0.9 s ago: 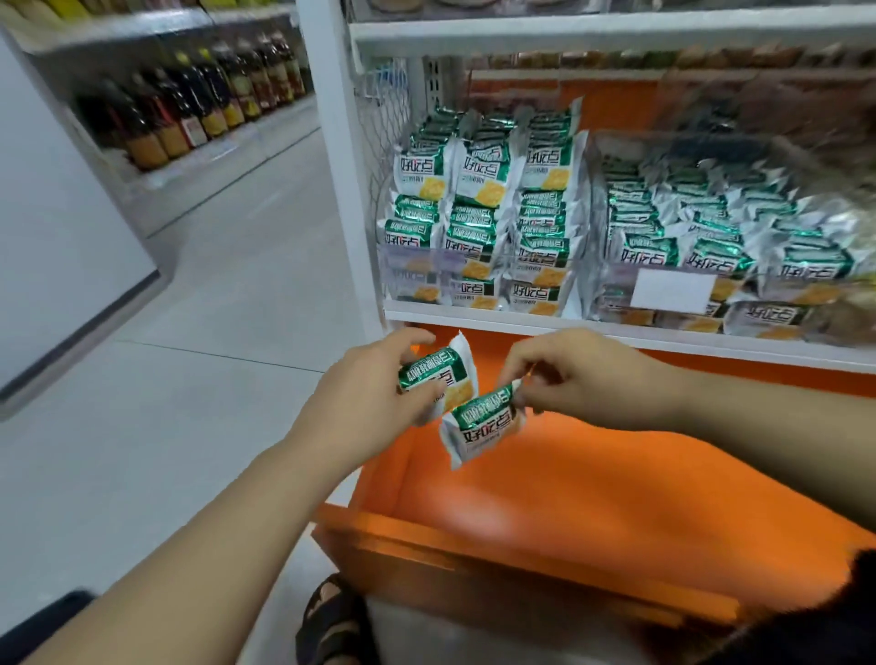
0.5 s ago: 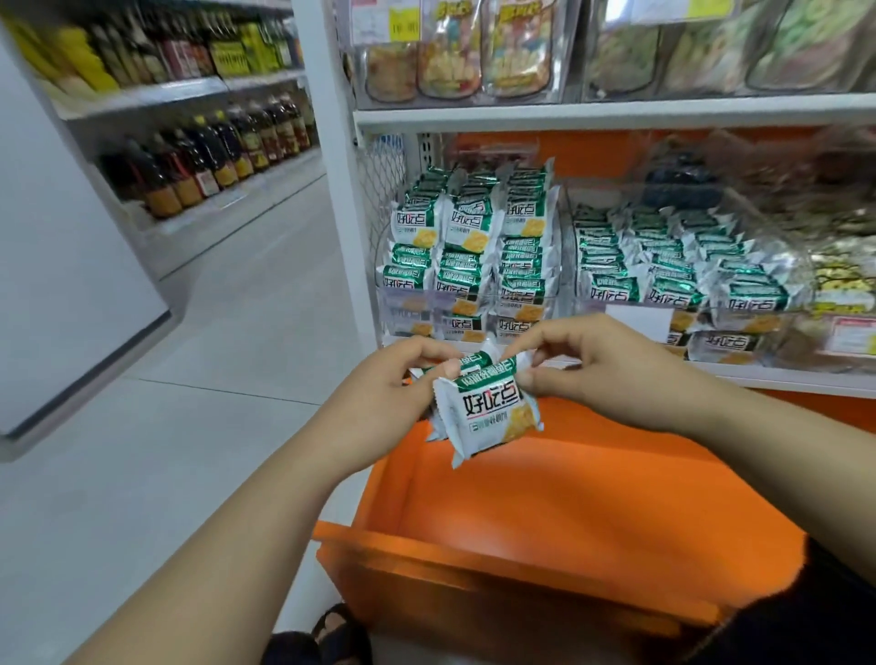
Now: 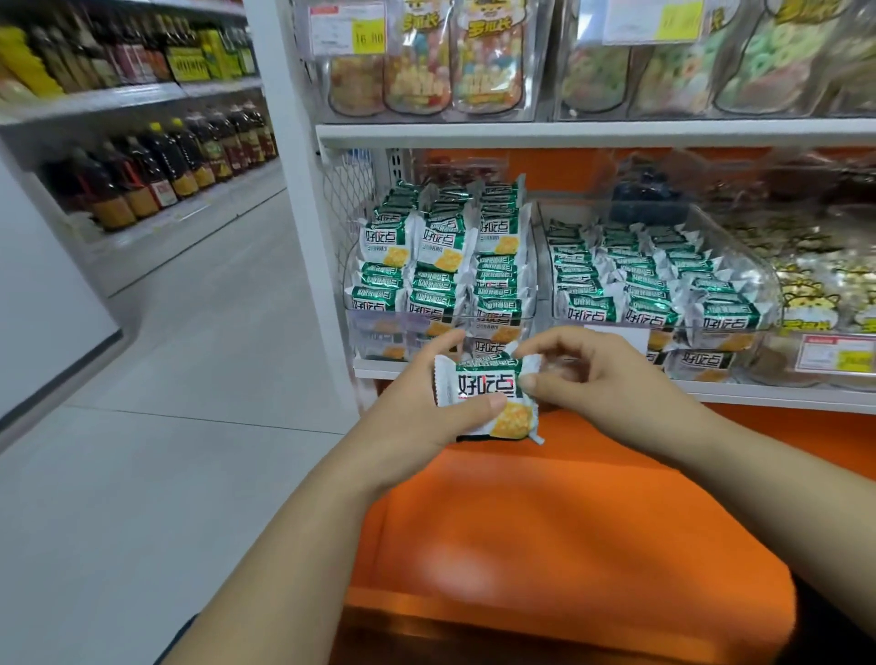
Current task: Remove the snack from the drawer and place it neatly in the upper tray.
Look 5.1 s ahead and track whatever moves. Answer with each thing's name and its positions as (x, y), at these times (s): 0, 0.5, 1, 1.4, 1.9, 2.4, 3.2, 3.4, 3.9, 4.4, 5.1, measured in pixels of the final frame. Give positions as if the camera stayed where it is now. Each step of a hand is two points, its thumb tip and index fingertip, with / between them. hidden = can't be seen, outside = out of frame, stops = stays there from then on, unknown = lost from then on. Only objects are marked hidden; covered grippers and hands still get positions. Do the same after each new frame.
green and white biscuit packet: (489, 399) (490, 288) (493, 240) (486, 239) (491, 243) (493, 247) stops
green and white biscuit packet: (485, 359) (492, 267) hidden hidden hidden hidden hidden hidden hidden hidden hidden
left hand: (520, 393)/(478, 319) (473, 280)/(449, 241) (441, 240)/(449, 204) (457, 257)/(463, 198) (462, 253)/(467, 202) (457, 238)/(471, 195) (454, 236)/(455, 200) stops
right hand: (512, 377)/(509, 353) (483, 304)/(478, 258) (491, 253)/(486, 208) (479, 237)/(484, 201) (487, 243)/(482, 206) (487, 233)/(483, 207) (487, 207)/(490, 218) (476, 205)/(482, 203) (476, 197)/(483, 181) (457, 192)/(458, 195) (471, 204)/(468, 199)

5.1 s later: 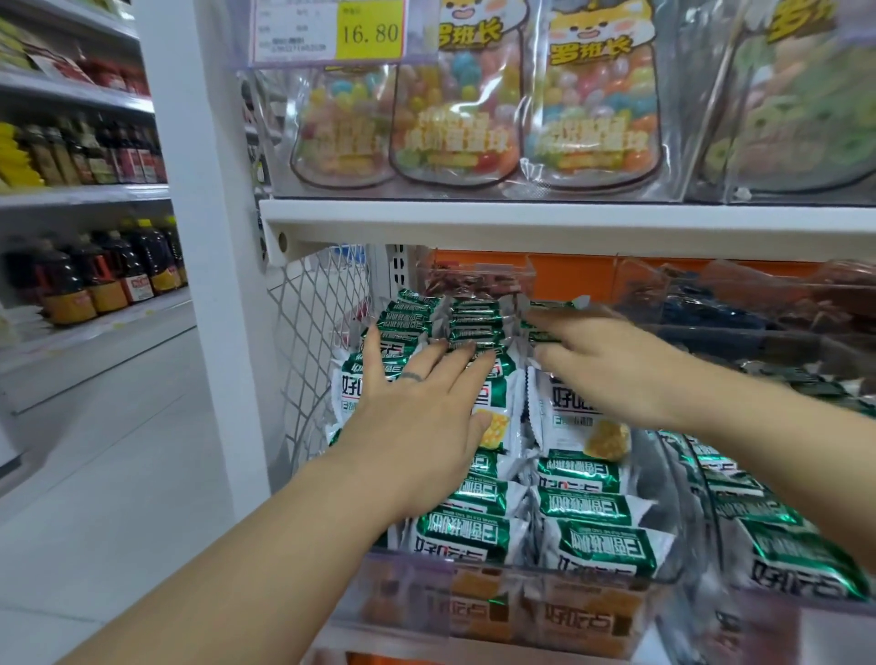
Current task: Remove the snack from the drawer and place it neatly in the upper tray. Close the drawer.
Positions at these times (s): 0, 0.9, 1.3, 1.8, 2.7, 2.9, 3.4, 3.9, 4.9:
orange drawer: (390, 660) (390, 660) (390, 660) (390, 660) (390, 660) outside outside outside outside
left hand: (491, 395)/(494, 329) (510, 617)/(486, 527) (587, 603)/(535, 504) outside/(863, 507) unknown
right hand: (528, 338)/(516, 325) outside/(617, 588) (802, 659)/(737, 488) outside unknown

